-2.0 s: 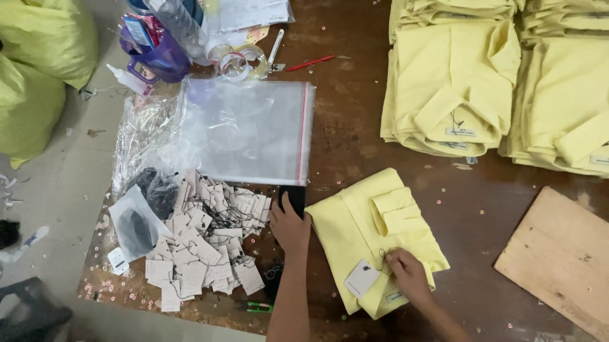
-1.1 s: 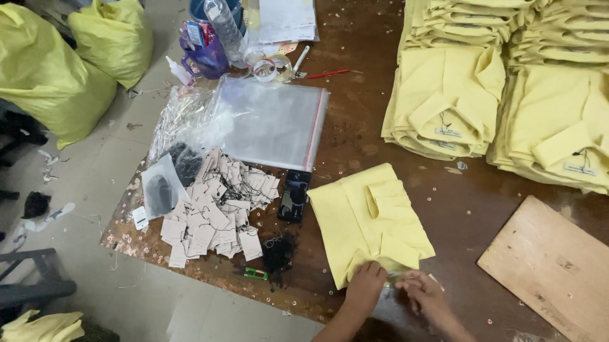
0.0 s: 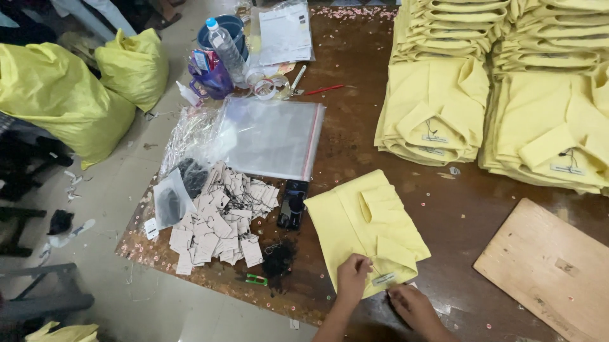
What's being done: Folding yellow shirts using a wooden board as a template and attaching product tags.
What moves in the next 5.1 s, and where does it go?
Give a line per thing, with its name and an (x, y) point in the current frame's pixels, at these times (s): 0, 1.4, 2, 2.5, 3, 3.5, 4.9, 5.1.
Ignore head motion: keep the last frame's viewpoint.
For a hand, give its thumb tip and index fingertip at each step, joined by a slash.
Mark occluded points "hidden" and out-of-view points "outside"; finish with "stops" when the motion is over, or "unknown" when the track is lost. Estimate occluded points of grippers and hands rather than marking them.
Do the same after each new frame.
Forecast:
paper product tag with string: hidden hidden hidden (385, 304) (388, 290) (384, 279) hidden hidden
left hand: (369, 260)/(371, 264) (385, 282)/(386, 264) (390, 282)/(389, 271) (366, 281)/(371, 272) (355, 273)/(359, 262) (306, 199)/(295, 186) (356, 289)/(361, 269) (348, 284)/(357, 266)
right hand: (393, 302)/(390, 296) (389, 282)/(390, 286) (395, 278)/(392, 287) (383, 293)/(394, 299) (393, 286)/(396, 277) (392, 278)/(395, 278) (381, 283)/(387, 255) (380, 282)/(385, 256)

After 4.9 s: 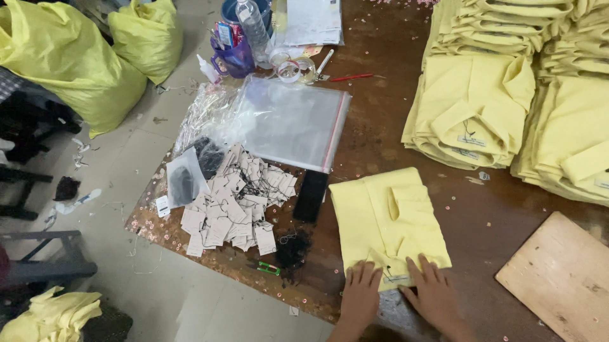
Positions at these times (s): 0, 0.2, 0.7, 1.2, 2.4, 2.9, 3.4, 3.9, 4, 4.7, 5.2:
folded yellow shirt: (388, 226) (394, 228) (390, 221) (397, 234) outside outside stops
left hand: (374, 290)/(381, 270) (366, 284)/(377, 266) (376, 255)/(372, 251) (384, 287)/(383, 270) outside (528, 227)/(515, 211) (460, 292)/(472, 289) outside outside outside outside
right hand: (400, 286)/(408, 258) (399, 285)/(406, 259) (404, 272)/(408, 251) (411, 290)/(418, 266) outside outside (480, 328)/(476, 315) outside outside outside outside

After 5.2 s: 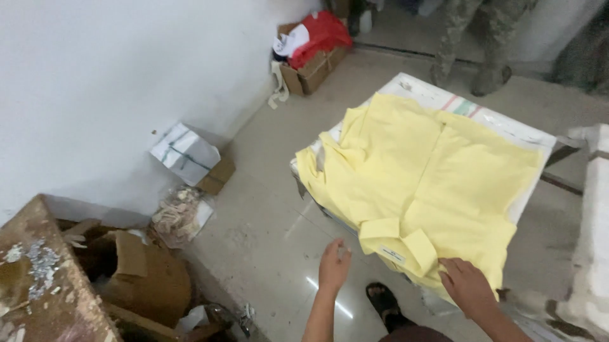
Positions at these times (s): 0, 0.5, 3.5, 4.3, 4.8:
yellow long-sleeved shirt: (428, 185) (430, 190) outside outside outside
left hand: (347, 249)/(342, 241) (350, 202)/(331, 192) outside outside outside
right hand: (441, 275)/(440, 262) (461, 261)/(460, 260) outside outside outside

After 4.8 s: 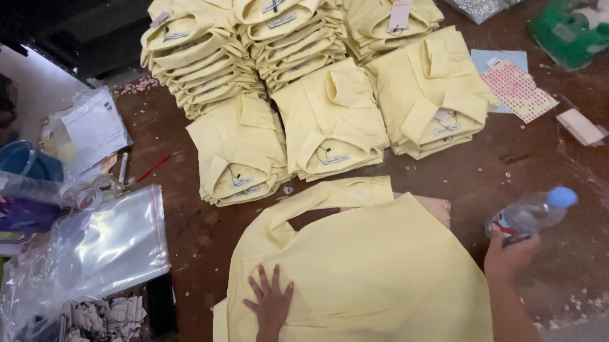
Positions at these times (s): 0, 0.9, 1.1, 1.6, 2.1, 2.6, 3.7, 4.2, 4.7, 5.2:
yellow long-sleeved shirt: (366, 271) (366, 271) (366, 271) (366, 271) (366, 271) (356, 291) (358, 286) (360, 287) (349, 320) (334, 292)
wooden folding board: (433, 211) (435, 205) (431, 194) (514, 172) (388, 258) (377, 276) (266, 315) (248, 310) stops
clear plastic bottle with blue cap and red label: (528, 215) (513, 224) stops
left hand: (292, 283)/(276, 265) (357, 293)/(350, 265) (358, 294)/(349, 265) (305, 303)/(300, 281) (272, 322)/(262, 299) outside outside outside outside outside
right hand: (496, 227)/(533, 231) (446, 221)/(451, 235) (455, 207)/(463, 210) (574, 231)/(557, 211) (434, 260)/(436, 259) (417, 276)/(419, 273) outside outside outside outside/(353, 337)

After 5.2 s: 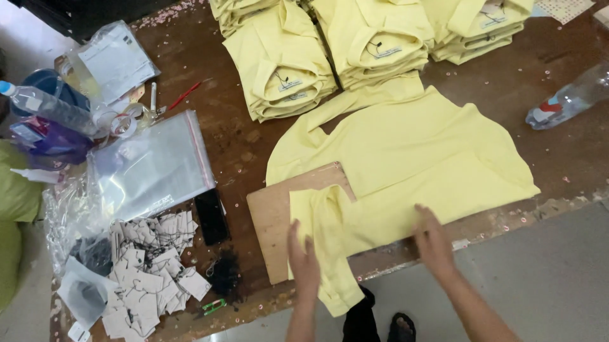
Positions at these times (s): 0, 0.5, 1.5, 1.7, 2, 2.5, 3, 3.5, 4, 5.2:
yellow long-sleeved shirt: (395, 171) (395, 169) (415, 165) (419, 168) (408, 161) (400, 166) (402, 163) (395, 193) (401, 190) (401, 186)
left hand: (307, 236)/(297, 221) (363, 266)/(357, 245) (386, 272)/(366, 252) (369, 256)/(359, 242) (322, 250)/(313, 237) (293, 175)/(289, 173) (292, 142)/(287, 145) (297, 211)/(295, 209) (304, 213)/(301, 210) (309, 221)/(301, 209)
right hand: (417, 225)/(418, 207) (432, 228)/(445, 204) (379, 243)/(386, 261) (376, 127)/(367, 111) (459, 165)/(435, 169) (425, 138)/(422, 126) (423, 92)/(421, 90) (483, 178)/(478, 166) (409, 113)/(412, 120) (336, 180)/(339, 159)

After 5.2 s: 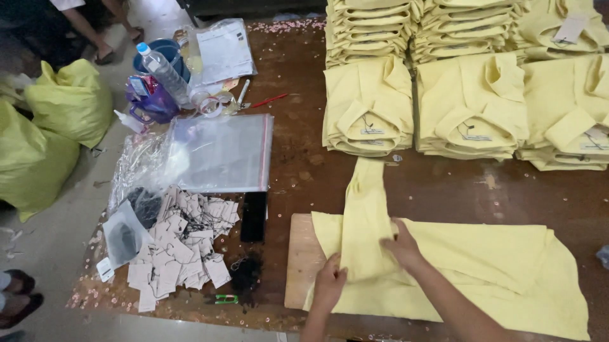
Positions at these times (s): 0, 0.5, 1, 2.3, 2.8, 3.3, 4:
yellow long-sleeved shirt: (442, 271) (438, 273) (435, 271) (429, 267) (408, 268) (406, 268) (359, 266)
left hand: (345, 268)/(339, 252) (324, 210)/(316, 214) (321, 202)/(314, 203) outside/(562, 313) (494, 329)/(496, 322) outside/(505, 319) (318, 310)/(326, 304)
right hand: (383, 239)/(391, 221) (465, 233)/(476, 219) (507, 246)/(512, 227) (517, 230)/(518, 229) (523, 264)/(505, 257) (512, 285)/(491, 279) (314, 260)/(315, 263)

